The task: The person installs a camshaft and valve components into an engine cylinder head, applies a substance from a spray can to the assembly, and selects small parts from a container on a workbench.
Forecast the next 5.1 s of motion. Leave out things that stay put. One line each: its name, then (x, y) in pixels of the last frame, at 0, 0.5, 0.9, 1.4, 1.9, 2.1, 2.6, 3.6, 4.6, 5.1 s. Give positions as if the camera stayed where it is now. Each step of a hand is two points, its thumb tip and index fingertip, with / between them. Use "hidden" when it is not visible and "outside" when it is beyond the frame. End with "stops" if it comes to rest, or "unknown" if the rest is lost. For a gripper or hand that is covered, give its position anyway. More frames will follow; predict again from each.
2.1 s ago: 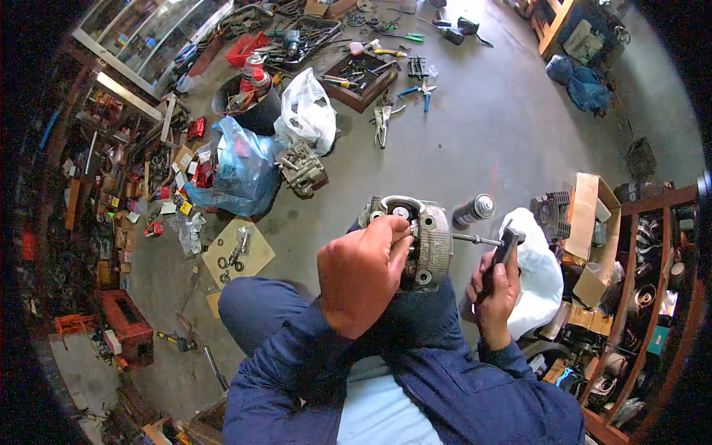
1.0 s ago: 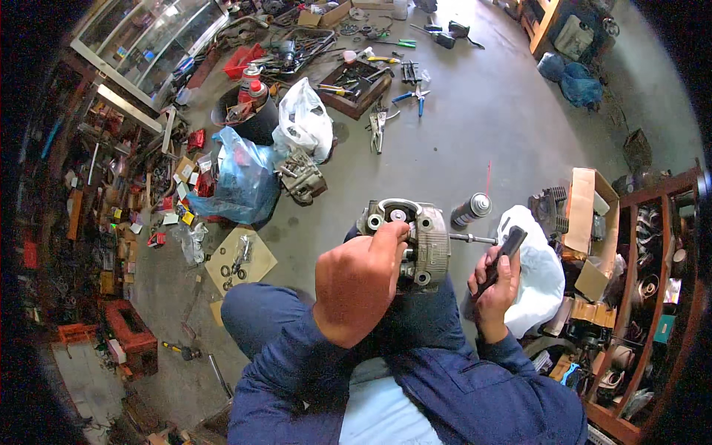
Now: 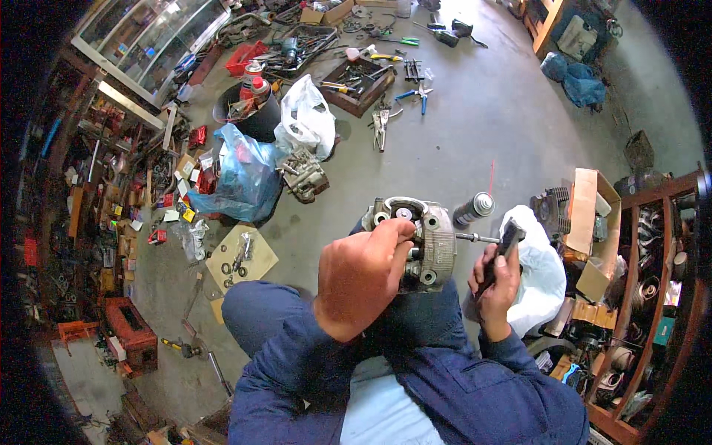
metal engine cylinder head: (415, 244) (416, 243) (414, 245) (462, 217) (416, 217) (379, 202) (275, 250) (282, 259) hidden hidden
small metal rocker arm: hidden hidden (361, 231) (322, 263) (318, 276) (316, 281) (312, 295) hidden hidden hidden
left hand: (404, 246)/(403, 231) (408, 238)/(407, 220) (390, 228)/(373, 199) (336, 258)/(332, 253) (405, 261)/(392, 228) (366, 267)/(351, 231) (313, 297)/(311, 274) (302, 239)/(317, 245) outside outside
right hand: (503, 255)/(504, 232) (496, 257)/(501, 228) (453, 246)/(460, 227) (474, 243)/(474, 233) (454, 217)/(439, 216) (427, 206)/(421, 189) (271, 243)/(284, 235) (332, 278)/(335, 263) (101, 306)/(112, 301) (95, 335)/(101, 331)

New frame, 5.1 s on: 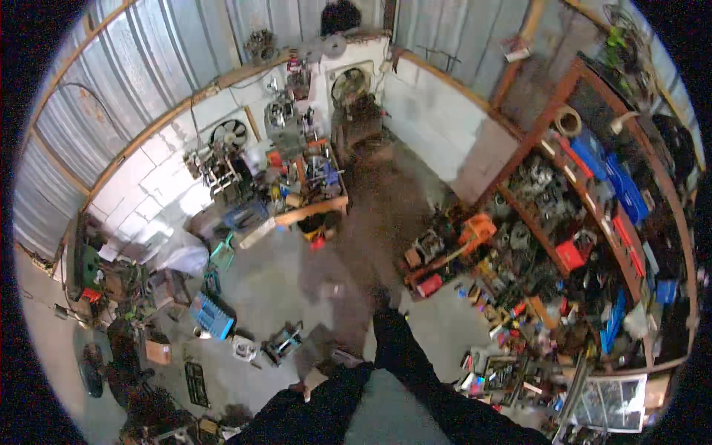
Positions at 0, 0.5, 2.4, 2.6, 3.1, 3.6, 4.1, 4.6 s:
left hand: (310, 378)/(309, 379) (342, 242)/(345, 246) (360, 171)/(362, 177) (370, 164)/(371, 169) (367, 100)/(365, 104) (381, 92)/(379, 94) (380, 91)/(376, 92) (382, 74)/(380, 76)
right hand: (435, 371)/(434, 372) (421, 234)/(421, 230) (380, 36)/(381, 37) (371, 33)/(374, 32) (367, 35)/(370, 35) (372, 37)/(368, 32) (356, 29)/(358, 31) (360, 27)/(361, 31)

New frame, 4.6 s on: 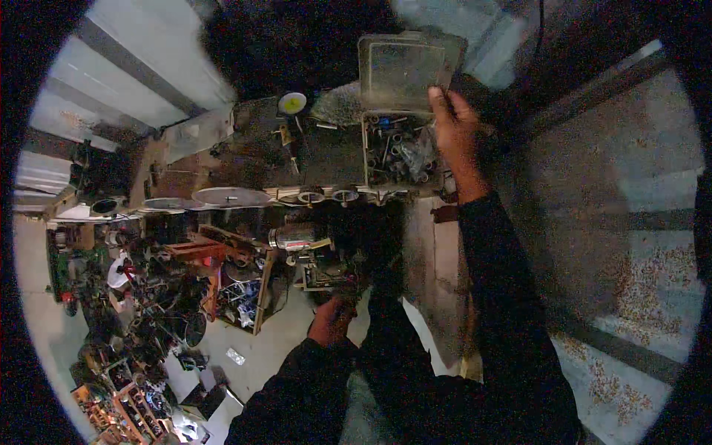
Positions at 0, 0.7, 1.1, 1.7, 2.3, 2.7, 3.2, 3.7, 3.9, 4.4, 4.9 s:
small clear plastic bag of parts: (416, 154) (420, 156) (401, 136) (355, 112) (421, 111) (429, 117) (442, 132) (388, 168) stops
left hand: (350, 310)/(352, 300) (413, 192)/(394, 180) (378, 147)/(369, 148) (351, 142)/(343, 143) (385, 138)/(365, 119) (387, 144)/(367, 118) (326, 212)/(322, 192) (331, 347)/(328, 344) (330, 327)/(328, 321) (334, 306)/(332, 303) (319, 376)/(309, 374)
right hand: (430, 91)/(430, 97) (430, 89)/(429, 100) (421, 89)/(422, 100) (437, 100)/(444, 101) (412, 107)/(404, 99) (424, 115)/(417, 105) (431, 119)/(429, 113) (446, 105)/(449, 89) (353, 286)/(347, 265) (355, 308)/(350, 296) (407, 153)/(416, 142)

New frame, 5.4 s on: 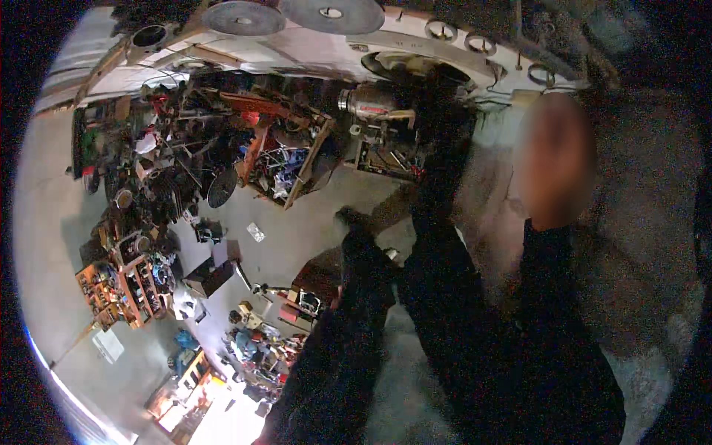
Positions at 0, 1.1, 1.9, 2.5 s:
left hand: (357, 291)/(343, 281) (350, 276)/(340, 278) (358, 283)/(348, 283) (347, 286)/(335, 282)
right hand: (544, 114)/(555, 103) (377, 247)/(387, 235) (396, 211)/(399, 204) (404, 155)/(402, 143)

